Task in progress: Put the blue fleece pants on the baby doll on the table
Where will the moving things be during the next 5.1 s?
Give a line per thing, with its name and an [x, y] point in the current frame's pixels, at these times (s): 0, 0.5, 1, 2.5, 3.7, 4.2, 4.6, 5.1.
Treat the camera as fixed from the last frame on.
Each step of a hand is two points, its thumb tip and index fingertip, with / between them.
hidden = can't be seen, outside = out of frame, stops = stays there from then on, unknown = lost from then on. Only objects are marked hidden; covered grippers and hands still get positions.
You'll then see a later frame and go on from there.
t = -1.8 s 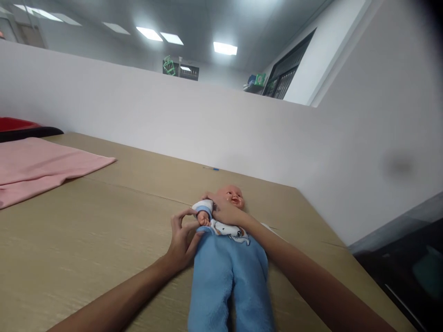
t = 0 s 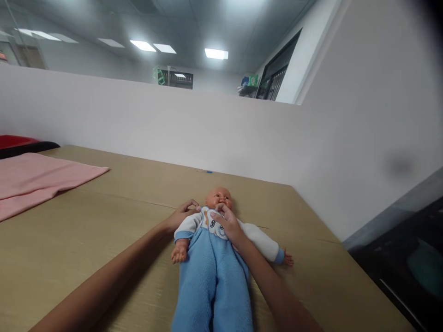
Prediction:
baby doll in white top: [215, 234] [215, 236] [216, 237] [215, 243] [215, 245] [216, 242] stops
blue fleece pants: [213, 275] [212, 276] [212, 276] [212, 288] [210, 291] [212, 288] [212, 283] [212, 283]
left hand: [201, 209]/[197, 210] [204, 210]/[201, 212] [205, 211]/[204, 213] [241, 238]/[242, 233] [238, 220]/[235, 220] [232, 218]/[231, 210] [225, 215]/[226, 208] [225, 216]/[228, 209]
right hand: [210, 212]/[217, 211] [215, 212]/[220, 211] [221, 220]/[224, 220] [246, 238]/[246, 227] [246, 221]/[243, 228] unknown

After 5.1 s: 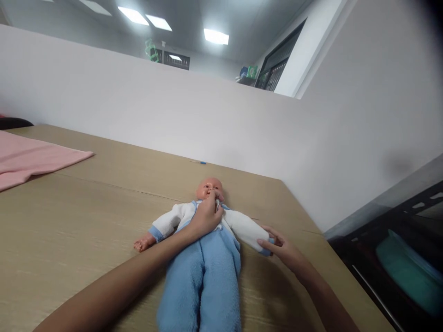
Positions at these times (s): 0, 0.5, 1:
left hand: [218, 207]/[221, 200] [225, 206]/[224, 202] [242, 235]/[240, 231]
right hand: [255, 240]/[252, 227] [261, 233]/[266, 227] [261, 234]/[266, 226]

